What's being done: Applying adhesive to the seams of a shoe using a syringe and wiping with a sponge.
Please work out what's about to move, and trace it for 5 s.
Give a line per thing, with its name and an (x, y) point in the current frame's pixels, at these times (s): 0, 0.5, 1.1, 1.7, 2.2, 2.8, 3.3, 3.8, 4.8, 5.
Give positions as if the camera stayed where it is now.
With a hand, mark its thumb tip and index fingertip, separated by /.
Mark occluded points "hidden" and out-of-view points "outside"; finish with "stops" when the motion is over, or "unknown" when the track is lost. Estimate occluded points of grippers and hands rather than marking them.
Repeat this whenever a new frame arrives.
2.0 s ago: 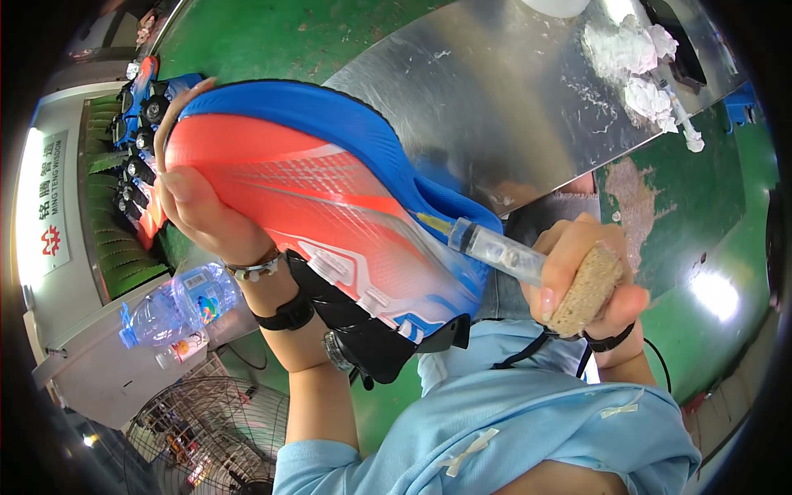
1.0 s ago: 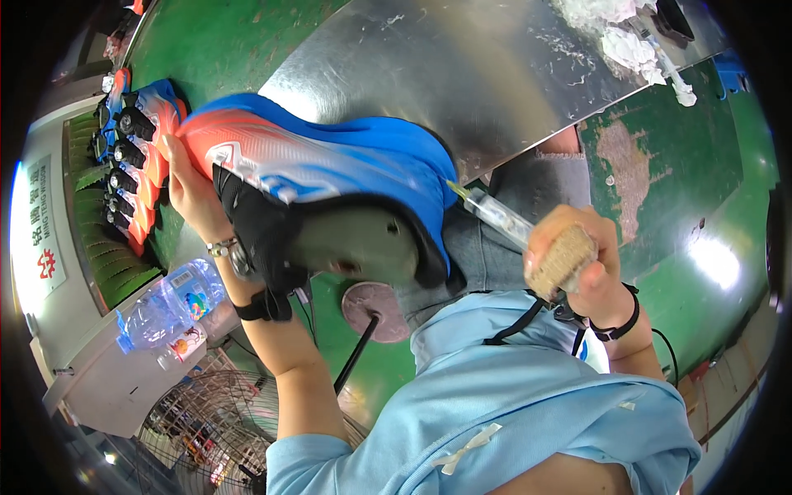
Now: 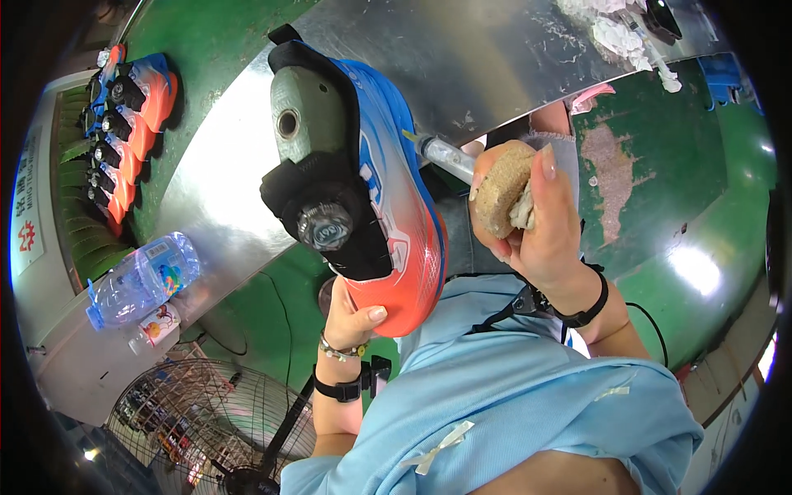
coral and blue running shoe: (361, 192) (347, 195) (400, 144) (404, 87) (391, 54) (359, 40) (152, 72) stops
glue syringe with tan sponge: (463, 167) (497, 242) (631, 254) (625, 221) (594, 226) (635, 204) (613, 63) (583, 52) (549, 35) (550, 36)
left hand: (379, 310)/(378, 250) (391, 314)/(417, 249) (463, 215)/(488, 120) (457, 112)/(495, 75) (476, 68)/(495, 71) (424, 69)/(447, 69) (170, 116)/(179, 104) (320, 191)/(286, 156) unknown
right hand: (551, 138)/(473, 183) (626, 230)/(519, 262) (722, 390)/(642, 317) (658, 417)/(626, 285) (572, 404)/(580, 284) (607, 370)/(620, 257) (623, 72)/(597, 68) (577, 42)/(573, 44) (528, 26)/(550, 22) (527, 25)/(549, 21)

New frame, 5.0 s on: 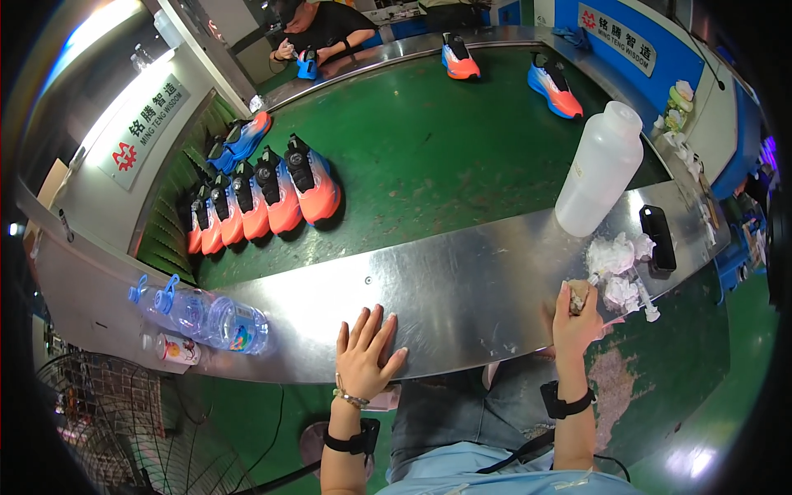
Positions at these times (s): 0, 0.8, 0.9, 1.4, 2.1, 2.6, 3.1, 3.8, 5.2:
coral and blue running shoe: (554, 88) (554, 88) (554, 88) (554, 88) (554, 88) (554, 88) (554, 88) (554, 88) (466, 353)
right hand: (565, 286)/(579, 283) (569, 286)/(578, 285) (568, 286)/(579, 284) (568, 286)/(580, 284) (568, 286)/(582, 283) (568, 286)/(581, 282) (567, 286)/(581, 282) (551, 297)/(571, 292) (558, 302)/(569, 299)

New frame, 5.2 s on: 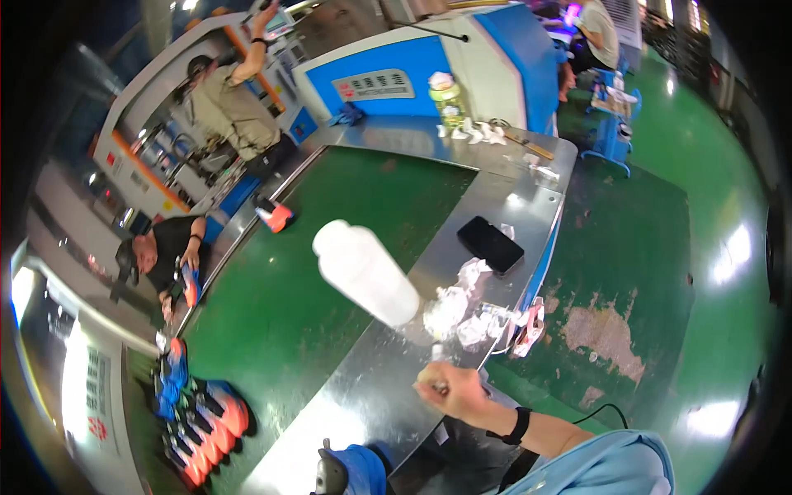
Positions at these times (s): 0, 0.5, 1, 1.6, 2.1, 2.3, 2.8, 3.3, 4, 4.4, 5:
coral and blue running shoe: (353, 471) (328, 489) outside (290, 485) (272, 467) (284, 464) (319, 469) (333, 464) (362, 478) (366, 479) (365, 470)
glue syringe with tan sponge: (437, 375) (465, 367) (369, 487) (362, 472) (376, 459) (373, 461) (406, 463) (404, 454) (382, 453) (390, 471) (433, 480)
left hand: (295, 411)/(289, 400) (263, 483)/(251, 462) outside/(279, 462) outside/(275, 446) (262, 469)/(253, 429) (245, 459)/(244, 425) (224, 445)/(219, 431) (243, 450)/(241, 443) outside outside outside/(421, 467)
right hand: (419, 385)/(431, 373) (451, 371)/(450, 374) outside outside (426, 463)/(398, 470) (413, 459)/(394, 469) (434, 449)/(426, 470) (430, 447)/(423, 461) (398, 430)/(390, 455) (407, 446)/(403, 475) (463, 481)/(452, 494)

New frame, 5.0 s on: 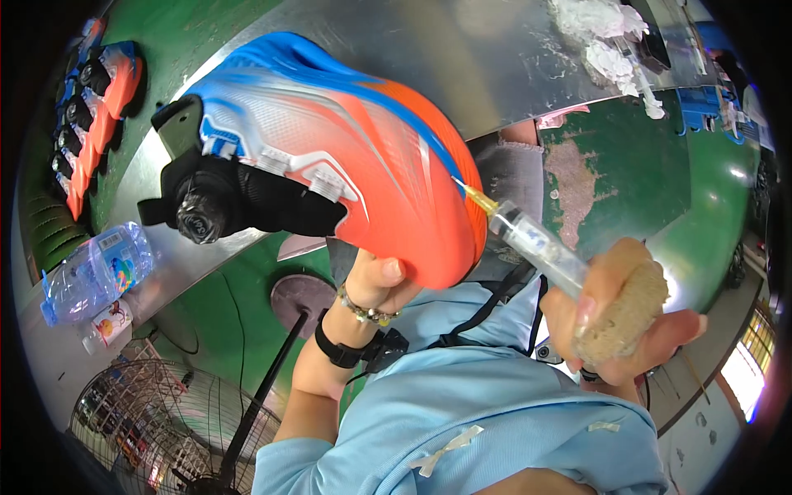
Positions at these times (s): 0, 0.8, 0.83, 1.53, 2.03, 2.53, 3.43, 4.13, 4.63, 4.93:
coral and blue running shoe: (328, 161) (374, 99) (373, 95) (371, 90) (357, 31) (350, 19) (308, 39) (145, 25) (106, 43) (106, 43)
glue syringe with tan sponge: (553, 257) (613, 228) (611, 227) (614, 201) (599, 197) (565, 222) (541, 11) (627, 61) (626, 76) (532, 35)
left hand: (381, 270)/(419, 193) (462, 132)/(477, 71) (466, 127)/(479, 66) (481, 124)/(481, 61) (448, 39)/(479, 38) (416, 12)/(466, 38) (353, 97)/(445, 76) (137, 64)/(166, 63) (126, 178)/(117, 151) (214, 174)/(185, 136)
right hand: (710, 329)/(569, 310) (694, 404)/(631, 291) (678, 415)/(624, 292) (703, 377)/(628, 259) (669, 410)/(607, 281) (597, 410)/(562, 294) (481, 100)/(511, 15) (618, 79)/(621, 62) (601, 82)/(609, 66) (502, 64)/(533, 10)

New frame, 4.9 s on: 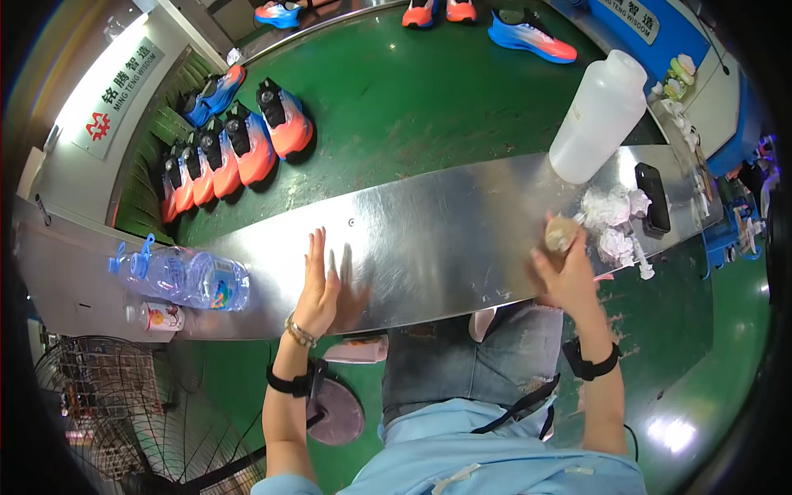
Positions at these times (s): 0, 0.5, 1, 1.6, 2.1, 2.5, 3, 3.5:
glue syringe with tan sponge: (561, 233) (555, 249) (565, 259) (572, 250) (599, 232) (579, 224) (578, 226) (600, 242)
left hand: (339, 274)/(324, 236) (351, 289)/(334, 255) (357, 302)/(336, 267) (382, 309)/(352, 257) (288, 241)/(276, 205) (271, 244)/(285, 220) (282, 250)/(291, 224) (387, 253)/(402, 233)
right hand: (539, 253)/(565, 213) (529, 272)/(559, 231) (541, 279)/(562, 241) (558, 270)/(572, 242) (594, 248)/(594, 218) (576, 244)/(579, 211) (584, 247)/(584, 216) (630, 260)/(599, 240)

